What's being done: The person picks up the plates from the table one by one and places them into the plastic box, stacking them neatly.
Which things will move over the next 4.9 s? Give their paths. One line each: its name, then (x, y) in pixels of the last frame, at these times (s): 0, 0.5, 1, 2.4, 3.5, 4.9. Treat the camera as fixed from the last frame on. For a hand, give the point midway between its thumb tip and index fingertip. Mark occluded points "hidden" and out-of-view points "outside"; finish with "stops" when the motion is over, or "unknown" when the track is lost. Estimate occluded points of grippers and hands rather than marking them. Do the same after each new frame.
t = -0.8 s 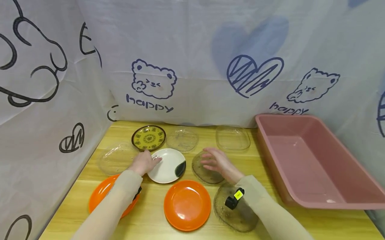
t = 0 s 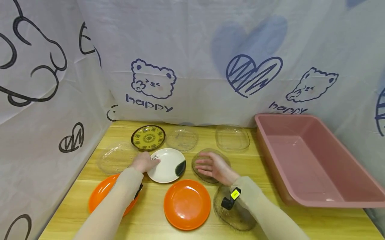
white plate with dark green patch: (167, 166) (167, 166) (168, 164) (182, 153) (203, 150) (213, 150)
left hand: (156, 161) (156, 160) (157, 157) (170, 144) (188, 142) (199, 143)
right hand: (200, 152) (200, 154) (201, 153) (212, 153) (215, 146) (222, 147)

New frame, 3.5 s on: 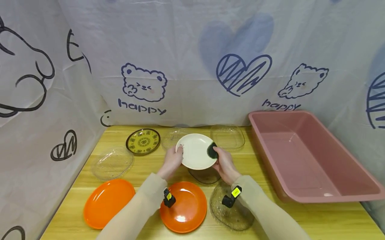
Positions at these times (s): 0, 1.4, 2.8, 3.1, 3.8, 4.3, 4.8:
white plate with dark green patch: (197, 151) (207, 151) (248, 127) (260, 125) (283, 126) (287, 134) (286, 138)
left hand: (182, 144) (193, 144) (221, 135) (233, 138) (264, 157) (276, 173) (277, 177)
right hand: (209, 147) (217, 148) (257, 126) (269, 125) (288, 127) (292, 134) (292, 138)

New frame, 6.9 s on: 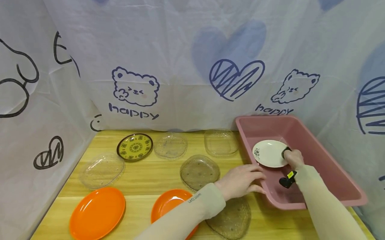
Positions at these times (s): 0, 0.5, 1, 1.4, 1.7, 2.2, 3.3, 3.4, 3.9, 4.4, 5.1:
white plate with dark green patch: (271, 153) (272, 155) (272, 156) (272, 156) (273, 157) (273, 157) (272, 162) stops
round orange plate: (173, 209) (173, 209) (173, 209) (173, 209) (173, 209) (173, 209) (173, 209) (173, 209) (173, 209) (173, 209) outside
left hand: (261, 181) (261, 181) (261, 181) (261, 181) (261, 181) (261, 181) (216, 167) (211, 169) (187, 176) (174, 186) (173, 191)
right hand: (280, 154) (281, 157) (281, 159) (281, 161) (282, 160) (285, 154) (257, 127) (252, 128) (218, 142) (197, 159) (193, 168)

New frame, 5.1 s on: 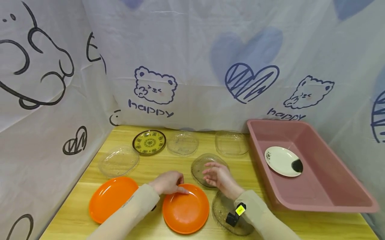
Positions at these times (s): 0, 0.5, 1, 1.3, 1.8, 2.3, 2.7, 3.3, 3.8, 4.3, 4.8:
round orange plate: (186, 209) (187, 208) (186, 205) (182, 201) (180, 197) (179, 194) (179, 191) (188, 181) (194, 172) (198, 167) (201, 166)
left hand: (184, 186) (184, 187) (180, 183) (177, 180) (174, 178) (175, 175) (176, 171) (181, 162) (183, 156) (184, 154) (186, 152)
right hand: (204, 166) (203, 168) (202, 167) (202, 167) (203, 167) (205, 167) (207, 166) (212, 164) (213, 161) (214, 159) (213, 156)

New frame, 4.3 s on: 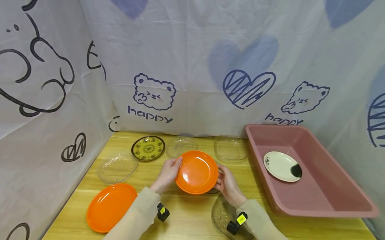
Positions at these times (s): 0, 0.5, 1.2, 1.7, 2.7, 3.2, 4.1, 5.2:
round orange plate: (197, 172) (200, 170) (202, 171) (205, 170) (210, 169) (217, 163) (256, 143) (287, 147)
left hand: (183, 159) (185, 157) (187, 157) (190, 158) (192, 158) (194, 156) (227, 156) (273, 185)
right hand: (213, 164) (212, 161) (211, 164) (213, 164) (218, 164) (225, 161) (263, 140) (291, 147)

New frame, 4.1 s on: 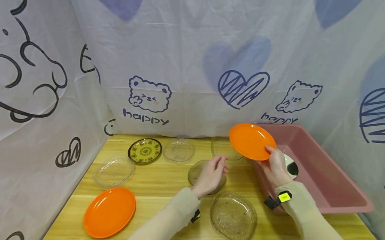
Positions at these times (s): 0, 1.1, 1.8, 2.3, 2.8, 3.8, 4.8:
round orange plate: (253, 142) (283, 146) (283, 153) (281, 157) (280, 159) (281, 163) hidden
left hand: (224, 157) (270, 184) stops
right hand: (259, 140) (286, 146) (288, 151) (287, 154) (287, 156) (291, 160) unknown

